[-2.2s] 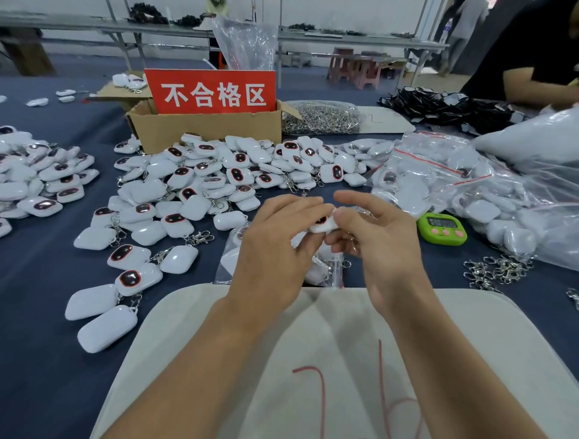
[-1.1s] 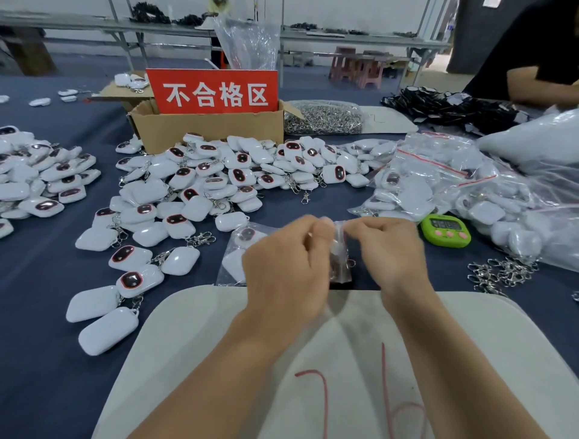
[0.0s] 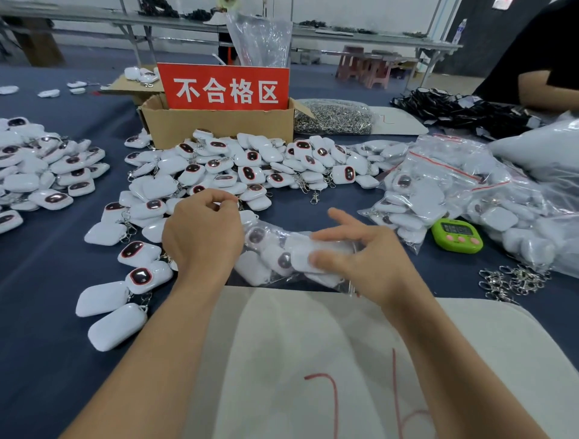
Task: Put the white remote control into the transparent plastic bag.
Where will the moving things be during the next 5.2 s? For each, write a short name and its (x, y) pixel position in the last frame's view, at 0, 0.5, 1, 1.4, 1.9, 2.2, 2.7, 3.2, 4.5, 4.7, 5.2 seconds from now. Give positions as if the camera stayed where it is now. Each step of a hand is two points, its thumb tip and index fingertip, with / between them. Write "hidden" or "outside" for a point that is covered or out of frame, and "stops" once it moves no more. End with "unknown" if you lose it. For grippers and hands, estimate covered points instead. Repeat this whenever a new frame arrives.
white remote control key fob: (248, 219) (245, 219) (238, 198) (261, 200) (297, 220) (315, 254) (336, 231) (334, 223) (340, 225) (338, 225) (334, 221)
clear zip bag of remotes: (291, 258) (298, 260) (329, 271) stops
left hand: (221, 203)/(234, 201) (239, 226)/(243, 204) (219, 192)/(229, 201) (235, 172)/(253, 181) (291, 185)/(292, 193) (328, 221)/(323, 221) (324, 224)/(331, 206) (328, 222)/(332, 210) (326, 227)/(339, 212) (327, 229)/(335, 200) (335, 217)/(328, 229)
right hand: (309, 258)/(308, 235) (311, 278)/(332, 208) (360, 221)/(361, 216) (361, 225)/(358, 211) (332, 227)/(330, 201) (307, 242)/(301, 225) (331, 227)/(328, 226) (334, 237)/(325, 227) (341, 231)/(355, 213) (342, 228)/(353, 215) (344, 223)/(341, 222)

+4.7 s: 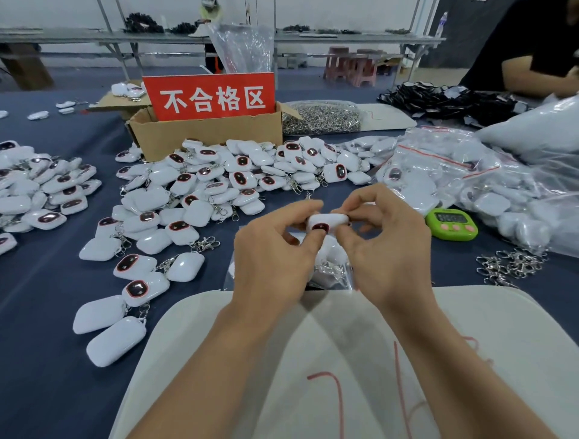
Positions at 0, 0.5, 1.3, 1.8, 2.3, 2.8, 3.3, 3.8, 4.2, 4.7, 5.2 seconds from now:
white remote control key fob: (327, 223) (320, 220) (352, 243) hidden hidden hidden hidden hidden hidden hidden hidden
white remote control key fob: (198, 213) (198, 213) (198, 213) (198, 213) (206, 215) (217, 213) (322, 226) (328, 226) (328, 227) (316, 227) (328, 220)
clear zip bag of remotes: (326, 270) (326, 270) (277, 249) (271, 250) (318, 269) stops
left hand: (320, 228)/(325, 199) (326, 215)/(321, 228) (341, 256)/(318, 272) (350, 238)/(330, 266) (214, 222)/(216, 205) (211, 215)/(218, 221) (314, 222)/(325, 205) (315, 223)/(320, 204) (316, 221)/(320, 205) (310, 223)/(320, 216) (323, 217)/(328, 207)
right hand: (335, 226)/(344, 212) (337, 221)/(332, 220) (360, 237)/(355, 230) (371, 232)/(352, 224) (366, 230)/(349, 221) (362, 235)/(343, 233) (323, 231)/(316, 211) (331, 220)/(322, 218) (327, 216)/(320, 216) (325, 239)/(309, 223) (324, 235)/(321, 212)

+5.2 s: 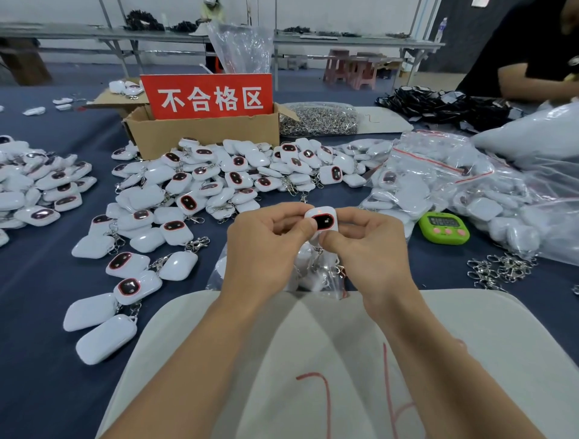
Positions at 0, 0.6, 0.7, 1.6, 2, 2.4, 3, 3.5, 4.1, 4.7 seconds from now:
white remote control key fob: (321, 222) (325, 224) (326, 221) (330, 237) hidden hidden hidden hidden hidden hidden
clear zip bag of remotes: (312, 272) (312, 272) (312, 272) (240, 257) (273, 244) (317, 227) (328, 229) (326, 232) (331, 235) (333, 241)
left hand: (316, 219)/(321, 209) (314, 230)/(327, 213) (317, 223)/(326, 211) (329, 242)/(317, 262) (310, 215)/(311, 235) (299, 162)/(300, 188) (334, 213)/(334, 180) (310, 200)/(311, 194) (308, 194)/(309, 208) (332, 212)/(321, 203)
right hand: (317, 237)/(314, 214) (325, 221)/(332, 206) (332, 221)/(334, 195) (334, 250)/(328, 241) (355, 229)/(350, 201) (358, 190)/(348, 203) (376, 191)/(370, 198) (348, 212)/(350, 207) (366, 206)/(370, 214) (346, 208)/(352, 209)

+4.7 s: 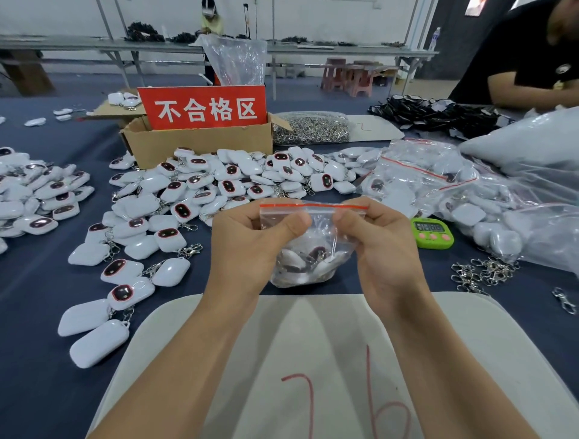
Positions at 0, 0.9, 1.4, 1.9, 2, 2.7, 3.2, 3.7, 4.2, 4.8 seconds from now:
clear zip bag of remotes: (311, 246) (312, 255) (308, 256) (306, 255) (305, 255) (306, 252) (308, 250) (309, 243) (304, 234) (362, 225)
left hand: (315, 219)/(305, 210) (316, 223)/(316, 214) (316, 224)/(313, 218) (315, 225)/(314, 222) (316, 227)/(314, 223) (307, 221)/(307, 226) (303, 211)/(301, 221) (281, 195)/(293, 204) (268, 188)/(284, 201) (320, 253)/(314, 232)
right hand: (330, 215)/(335, 216) (318, 226)/(330, 231) (314, 228)/(318, 227) (311, 225)/(316, 226) (310, 227)/(316, 227) (313, 227)/(322, 225) (325, 219)/(327, 223) (350, 201)/(332, 211) (289, 271)/(291, 255) (368, 205)/(387, 196)

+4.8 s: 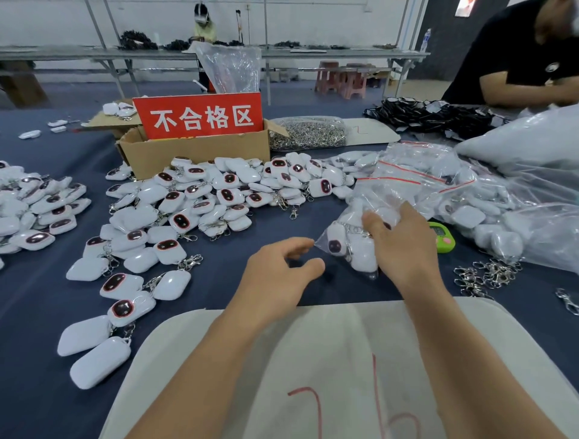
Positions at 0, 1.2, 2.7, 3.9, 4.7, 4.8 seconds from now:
clear zip bag of remotes: (364, 231) (363, 223) (370, 220) stops
empty clear zip bag: hidden hidden (532, 329) (299, 264) (287, 230) (273, 231)
left hand: (322, 261)/(315, 239) (283, 254)/(280, 228) (558, 388)/(556, 300) (298, 254)/(304, 224) (266, 251)/(290, 244) (255, 245)/(270, 212)
right hand: (369, 210)/(387, 200) (358, 217)/(373, 203) (524, 314)/(542, 272) (298, 233)/(291, 224) (298, 229)/(292, 223) (304, 232)/(291, 216)

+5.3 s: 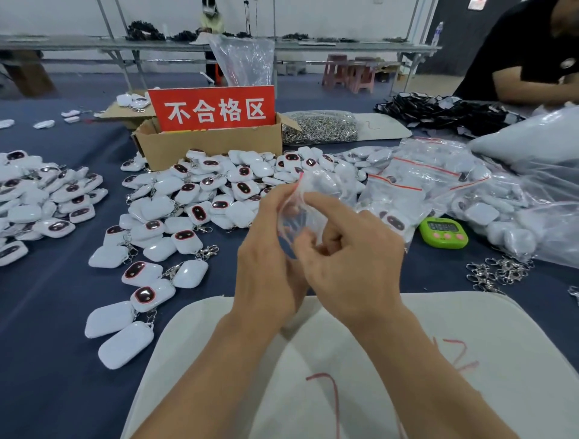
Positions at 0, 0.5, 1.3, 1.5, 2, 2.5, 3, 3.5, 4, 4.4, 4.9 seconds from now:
empty clear zip bag: (306, 210) (304, 233) (289, 263) (309, 251) (299, 266) stops
white remote control key fob: (241, 214) (241, 214) (249, 226) (252, 230) (292, 255) (302, 234) (308, 240) (305, 237) (303, 229) (309, 232) (315, 227)
left hand: (313, 240)/(298, 184) (320, 252)/(299, 227) (248, 243)/(244, 203) (254, 230)/(254, 223) (301, 228)/(300, 248) (302, 224)/(302, 211) (300, 235)/(310, 218) (310, 231)/(307, 215) (303, 229)/(302, 211) (301, 239)/(305, 222) (315, 239)/(315, 209)
right hand: (306, 224)/(301, 196) (303, 261)/(314, 190) (272, 290)/(275, 224) (298, 271)/(305, 223) (296, 253)/(290, 207) (300, 243)/(296, 240) (313, 234)/(304, 250) (298, 255)/(293, 249) (303, 242)/(296, 237) (313, 232)/(309, 217) (334, 220)/(318, 219)

